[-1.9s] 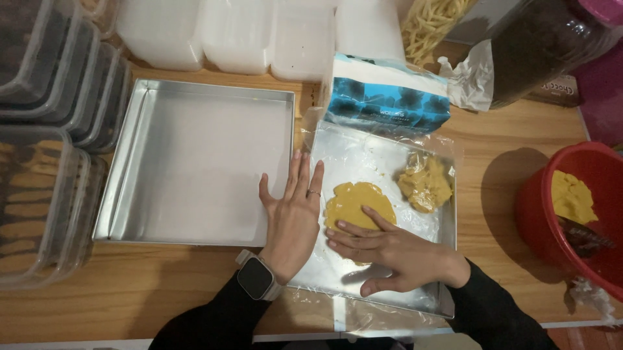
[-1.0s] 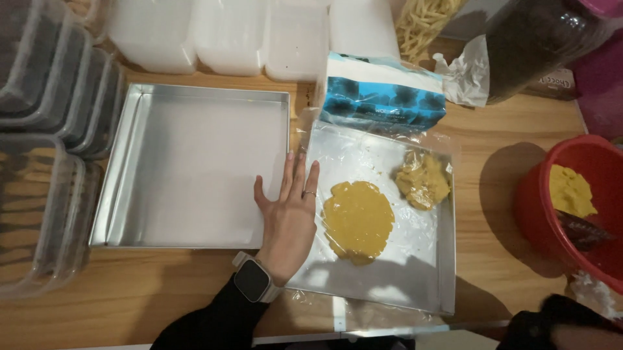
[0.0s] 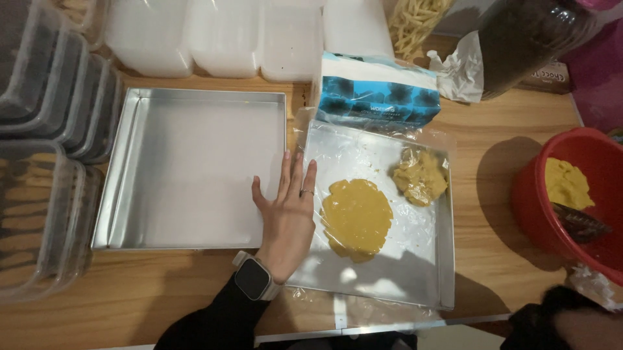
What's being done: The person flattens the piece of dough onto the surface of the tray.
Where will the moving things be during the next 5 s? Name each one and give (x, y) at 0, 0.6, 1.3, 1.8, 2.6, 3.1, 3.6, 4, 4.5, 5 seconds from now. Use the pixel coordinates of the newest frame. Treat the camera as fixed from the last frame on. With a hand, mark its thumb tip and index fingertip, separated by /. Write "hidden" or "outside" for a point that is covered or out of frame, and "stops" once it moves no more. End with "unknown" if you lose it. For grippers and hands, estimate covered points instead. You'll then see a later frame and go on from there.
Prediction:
left hand: (288, 207)/(314, 164) (288, 205)/(315, 164) (295, 199)/(322, 166) (295, 195)/(318, 170) (287, 175)/(292, 158) (301, 180)/(291, 185) (296, 179)/(290, 186) (307, 179)/(297, 179) (327, 239)/(358, 206) (321, 235)/(358, 207)

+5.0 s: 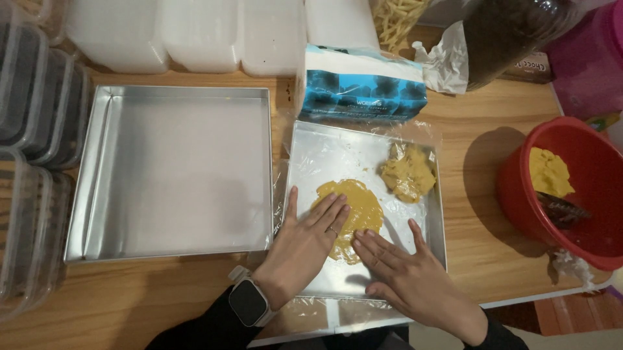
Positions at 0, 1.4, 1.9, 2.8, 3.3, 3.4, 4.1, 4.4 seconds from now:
left hand: (312, 237)/(349, 207) (318, 232)/(343, 200) (318, 232)/(345, 199) (322, 232)/(346, 195) stops
right hand: (365, 289)/(354, 244) (362, 257)/(352, 218) (369, 241)/(365, 201) (356, 245)/(336, 216) (359, 226)/(349, 194) (359, 224)/(353, 189) (360, 270)/(339, 236) (371, 247)/(357, 213)

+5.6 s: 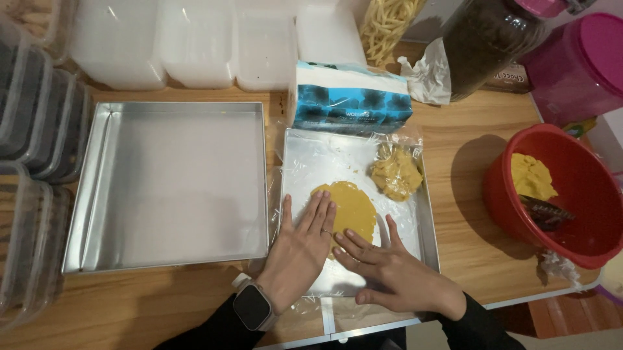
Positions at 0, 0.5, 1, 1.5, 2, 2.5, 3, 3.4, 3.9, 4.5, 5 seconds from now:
right hand: (353, 297)/(332, 252) (361, 280)/(338, 251) (369, 262)/(359, 224) (354, 248)/(352, 199) (344, 284)/(334, 227) (351, 301)/(330, 252) (375, 251)/(356, 215) (368, 246)/(360, 203) (367, 265)/(351, 225) (367, 285)/(347, 243) (364, 291)/(342, 250)

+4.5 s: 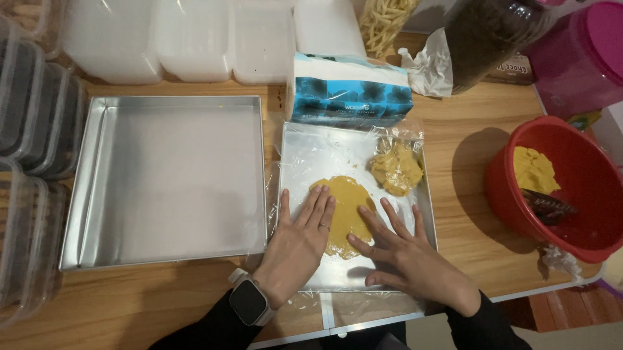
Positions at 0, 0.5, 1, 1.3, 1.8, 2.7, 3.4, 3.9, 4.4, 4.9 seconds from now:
right hand: (366, 281)/(346, 240) (364, 288)/(341, 247) (363, 288)/(339, 250) (363, 284)/(340, 252) (370, 265)/(348, 244) (378, 236)/(365, 204) (356, 263)/(336, 234) (355, 234)/(340, 225) (361, 219)/(344, 192) (362, 212)/(349, 181)

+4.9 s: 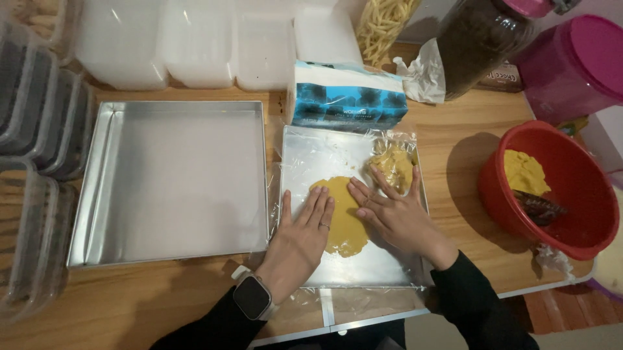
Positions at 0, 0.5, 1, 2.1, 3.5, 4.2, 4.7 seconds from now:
right hand: (360, 214)/(347, 183) (344, 260)/(323, 231) (333, 227)/(322, 216) (331, 205)/(318, 174) (353, 212)/(342, 181) (345, 264)/(332, 230) (359, 234)/(347, 201)

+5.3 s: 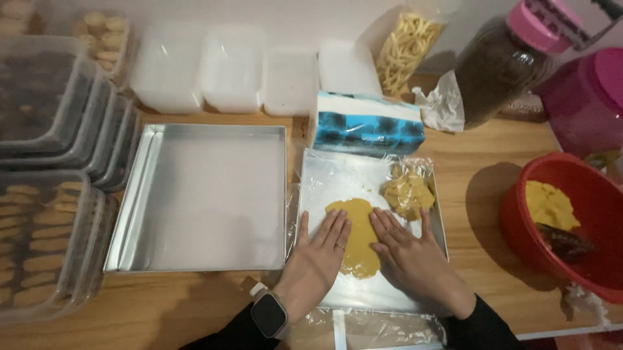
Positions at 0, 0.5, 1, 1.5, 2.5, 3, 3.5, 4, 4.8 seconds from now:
left hand: (335, 253)/(350, 220) (333, 251)/(348, 219) (328, 254)/(348, 218) (332, 253)/(349, 221) (331, 254)/(350, 219) (330, 252)/(348, 218) (325, 252)/(351, 220) (330, 253)/(359, 225) (379, 273)/(365, 233)
right hand: (375, 249)/(371, 213) (356, 288)/(340, 252) (360, 257)/(345, 227) (368, 236)/(355, 207) (355, 270)/(337, 238) (358, 242)/(344, 217) (362, 228)/(350, 199) (385, 259)/(367, 226) (379, 252)/(363, 229)

